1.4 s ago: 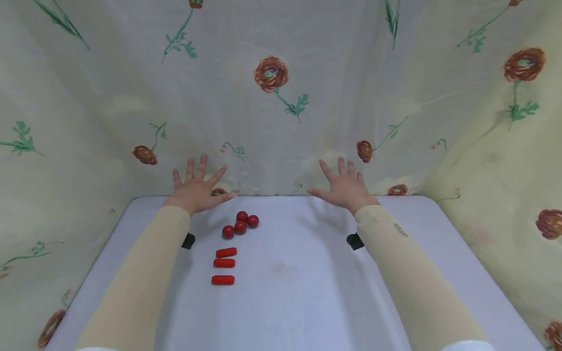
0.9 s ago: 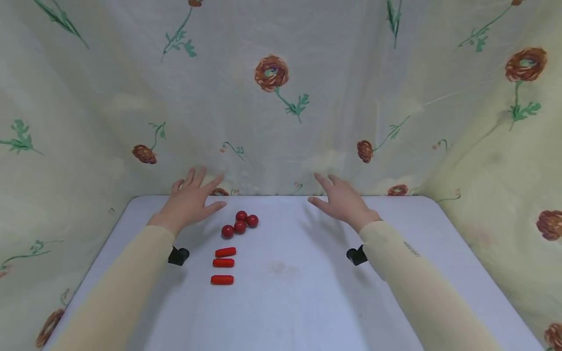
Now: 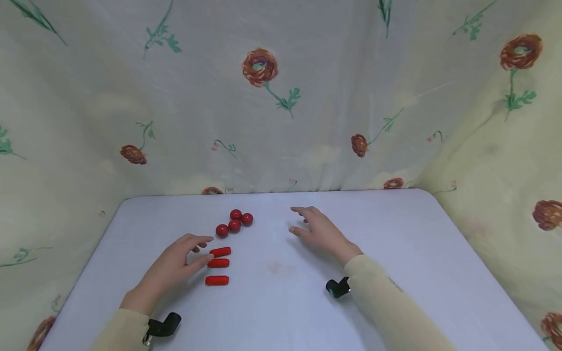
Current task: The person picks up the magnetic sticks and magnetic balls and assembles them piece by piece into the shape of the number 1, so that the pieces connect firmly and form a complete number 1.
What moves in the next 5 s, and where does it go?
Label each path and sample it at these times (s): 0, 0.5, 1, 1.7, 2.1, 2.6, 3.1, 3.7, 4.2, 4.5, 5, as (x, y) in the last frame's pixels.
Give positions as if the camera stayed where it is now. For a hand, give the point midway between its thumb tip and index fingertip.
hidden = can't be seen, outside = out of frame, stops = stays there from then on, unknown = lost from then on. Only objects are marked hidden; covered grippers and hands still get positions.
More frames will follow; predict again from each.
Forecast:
red magnetic ball: (247, 219) (247, 219) (247, 219) (247, 219) (252, 221) (277, 228) (291, 232) stops
left hand: (223, 244) (229, 270) (227, 274) (228, 275) (228, 275) (228, 274) (227, 275) (228, 274) (227, 274) (227, 274) (234, 271)
right hand: (296, 215) (288, 218) (274, 216) (255, 215) (258, 219) (281, 224) (293, 229) stops

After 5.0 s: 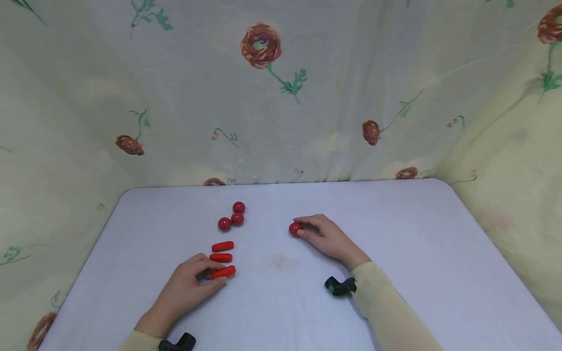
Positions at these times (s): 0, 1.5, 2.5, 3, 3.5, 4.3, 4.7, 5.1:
red magnetic stick: (224, 272) (283, 243) (286, 243) stops
left hand: (237, 267) (291, 240) (293, 240) (292, 242) (293, 242) (287, 234) (260, 221) (240, 216)

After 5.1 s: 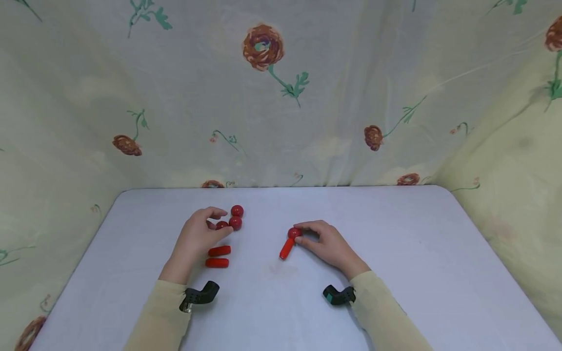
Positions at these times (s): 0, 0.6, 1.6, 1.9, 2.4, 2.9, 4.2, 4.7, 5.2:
red magnetic ball: (222, 226) (222, 227) (220, 222) (228, 223) (241, 234) (258, 256) (273, 268) stops
left hand: (238, 220) (234, 224) (235, 217) (241, 220) (254, 230) (270, 249) (282, 262) stops

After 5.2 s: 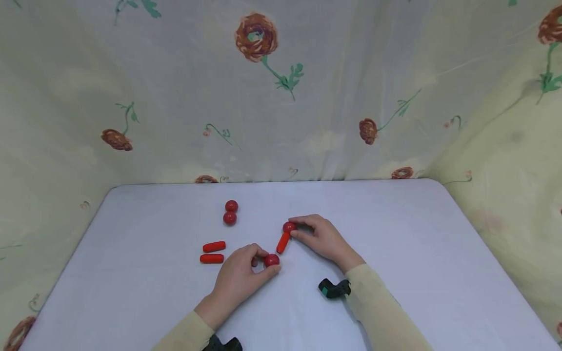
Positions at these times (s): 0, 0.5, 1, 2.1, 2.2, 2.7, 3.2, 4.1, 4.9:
left hand: (281, 257) (282, 257) (284, 254) (285, 254) (285, 254) (269, 253) (231, 251) (223, 257) (223, 259)

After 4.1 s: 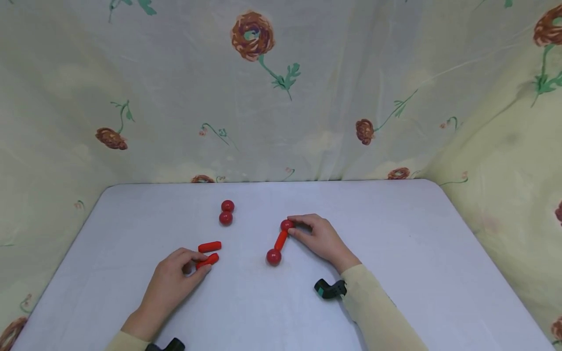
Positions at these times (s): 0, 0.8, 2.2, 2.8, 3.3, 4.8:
red magnetic stick: (208, 261) (208, 263) (237, 267) (246, 269) (255, 270) (261, 265)
left hand: (219, 258) (219, 259) (246, 263) (256, 265) (263, 266) (269, 263)

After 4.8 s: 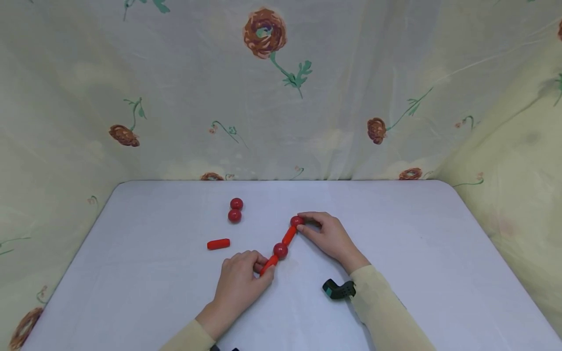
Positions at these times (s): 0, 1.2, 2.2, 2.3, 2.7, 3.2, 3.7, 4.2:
right hand: (303, 219) (299, 234) (288, 246) stops

